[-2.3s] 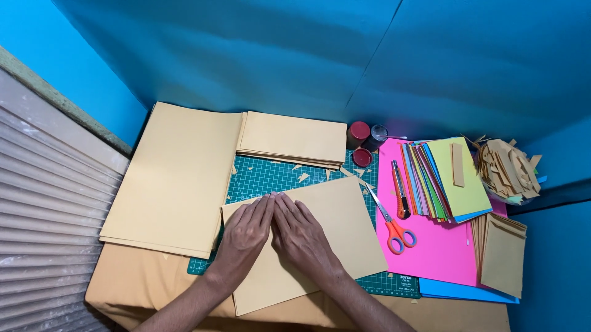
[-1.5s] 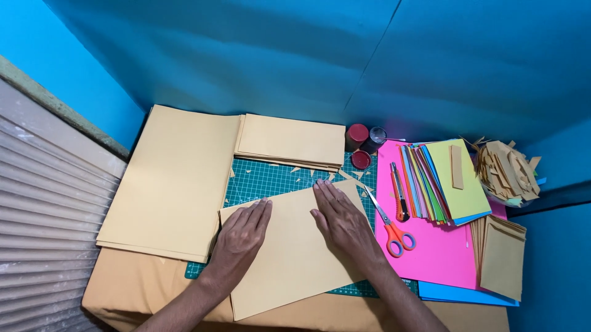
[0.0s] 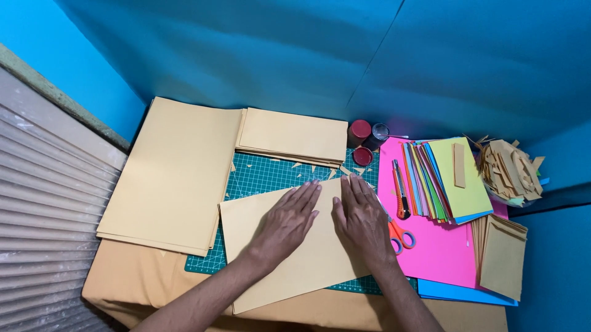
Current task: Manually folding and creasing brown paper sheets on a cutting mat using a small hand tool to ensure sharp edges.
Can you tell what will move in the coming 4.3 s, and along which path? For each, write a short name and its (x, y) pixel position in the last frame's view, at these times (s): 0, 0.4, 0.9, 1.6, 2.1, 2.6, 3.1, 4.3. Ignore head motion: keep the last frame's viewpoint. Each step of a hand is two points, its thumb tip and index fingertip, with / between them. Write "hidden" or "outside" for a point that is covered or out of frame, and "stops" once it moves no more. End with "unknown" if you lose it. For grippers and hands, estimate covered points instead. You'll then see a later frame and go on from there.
left hand: (316, 214)/(321, 191) (273, 228)/(266, 196) (265, 230)/(244, 200) (274, 220)/(273, 188) (269, 218)/(250, 184) (286, 221)/(285, 193) (283, 224)/(283, 191) (270, 212)/(266, 188)
right hand: (336, 199)/(341, 180) (338, 202)/(345, 178) (337, 203)/(345, 178) (305, 225)/(306, 194) (299, 223)/(298, 194) (296, 220)/(296, 195) (321, 225)/(334, 196) (318, 217)/(315, 179)

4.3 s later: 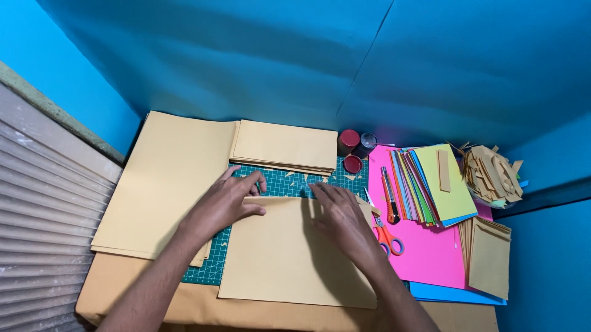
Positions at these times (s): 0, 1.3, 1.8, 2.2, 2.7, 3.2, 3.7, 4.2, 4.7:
folded brown paper sheet: (300, 249) (299, 215) (298, 223) (296, 225) stops
left hand: (265, 219)/(261, 195) (256, 163)/(254, 158) (256, 163)/(255, 158) (254, 163)/(253, 160) (254, 162)/(254, 162) stops
right hand: (312, 223)/(307, 186) (329, 176)/(332, 166) (326, 175)/(330, 172) (326, 174)/(328, 174) (327, 176)/(330, 175) (325, 177)/(330, 177) (333, 174)/(333, 175) stops

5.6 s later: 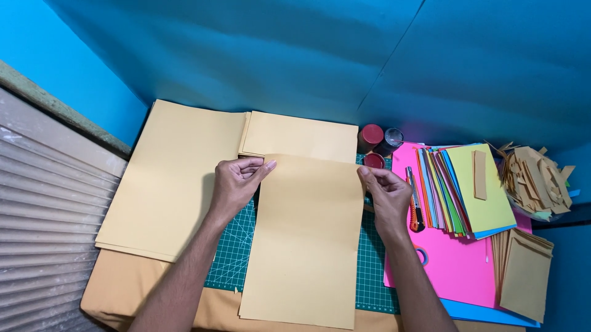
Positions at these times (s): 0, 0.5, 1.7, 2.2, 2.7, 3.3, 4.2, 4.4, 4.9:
folded brown paper sheet: (307, 240) (306, 239) (301, 232) (301, 238) (303, 240) (305, 239) (301, 236) (298, 227) (303, 229)
left hand: (268, 165)/(268, 165) (268, 163)/(268, 164) (260, 158)/(259, 158) (264, 161)/(264, 162) (267, 163)/(266, 163) (266, 163)/(266, 164) (264, 161)/(263, 162) (257, 156)/(256, 157) (256, 155)/(256, 156)
right hand: (359, 167)/(362, 168) (364, 168)/(364, 167) (353, 173)/(349, 169) (359, 171)/(356, 164) (368, 169)/(361, 165) (369, 170)/(366, 166) (364, 171)/(357, 170) (350, 174)/(345, 178) (351, 172)/(348, 180)

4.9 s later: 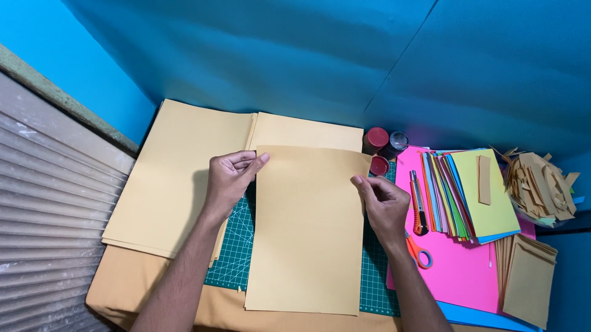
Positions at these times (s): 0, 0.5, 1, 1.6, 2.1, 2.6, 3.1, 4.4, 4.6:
folded brown paper sheet: (307, 230) (311, 222) (308, 220) (302, 202) (296, 191) (302, 174) (302, 164) stops
left hand: (262, 156)/(262, 157) (271, 170)/(270, 168) (269, 169)/(266, 172) (260, 155)/(257, 163) (250, 148)/(247, 159) (258, 152)/(253, 156) (262, 160)/(256, 158) (273, 167)/(266, 162) (272, 166)/(265, 162)
right hand: (356, 174)/(352, 182) (365, 173)/(360, 181) (367, 171)/(359, 176) (348, 185)/(342, 189) (344, 188)/(337, 191) (350, 184)/(344, 189) (339, 193)/(341, 185) (327, 203)/(337, 188) (329, 201)/(336, 189)

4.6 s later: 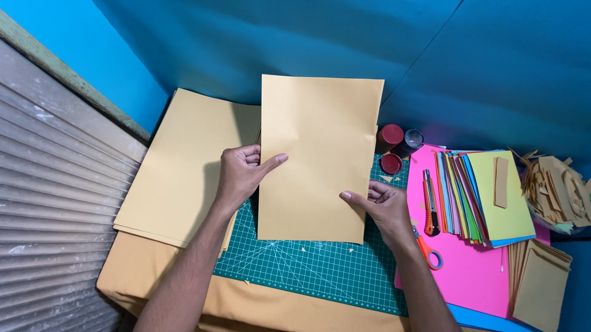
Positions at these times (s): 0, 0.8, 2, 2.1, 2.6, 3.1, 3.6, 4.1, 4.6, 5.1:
folded brown paper sheet: (317, 160) (307, 155) (302, 145) (301, 143) (299, 140) (297, 141) (300, 148) (304, 155) (311, 166) (316, 180)
left hand: (285, 159)/(278, 155) (280, 152)/(270, 154) (262, 150)/(252, 151) (261, 149)/(251, 150) (262, 146)/(252, 147) (261, 145)/(251, 146) (276, 148)/(264, 146) (276, 154)/(266, 153) (285, 162)/(275, 160) (282, 170)/(274, 168)
right hand: (340, 197)/(348, 186) (346, 197)/(347, 197) (349, 195)/(350, 206) (349, 193)/(351, 205) (349, 186)/(353, 207) (353, 186)/(357, 210) (348, 187)/(358, 165) (348, 193)/(347, 189) (357, 191)/(354, 186) (363, 185)/(354, 188)

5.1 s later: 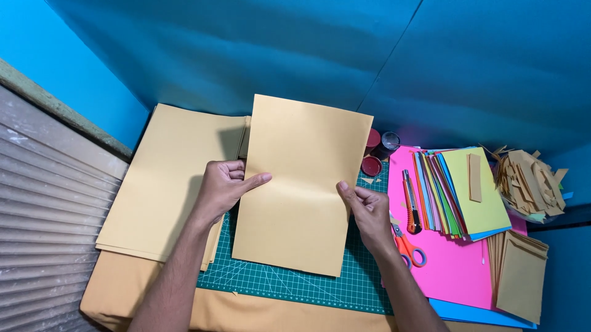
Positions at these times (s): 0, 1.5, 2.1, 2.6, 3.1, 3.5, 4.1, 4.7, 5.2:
folded brown paper sheet: (299, 186) (306, 207) (301, 218) (303, 195) (301, 200) (291, 221) (301, 253) (290, 246) (289, 249)
left hand: (265, 178)/(257, 176) (267, 196)/(262, 190) (270, 203)/(261, 199) (267, 188)/(260, 184) (270, 180)/(261, 152) (248, 197)/(226, 162) (233, 270)/(221, 243) (217, 264)/(211, 252) (260, 248)/(258, 227)
right hand: (346, 188)/(338, 192) (368, 176)/(360, 182) (387, 167)/(383, 168) (342, 189)/(345, 176) (340, 189)/(338, 180) (349, 234)/(347, 206) (344, 212)/(334, 199) (399, 207)/(410, 197) (411, 207)/(419, 191)

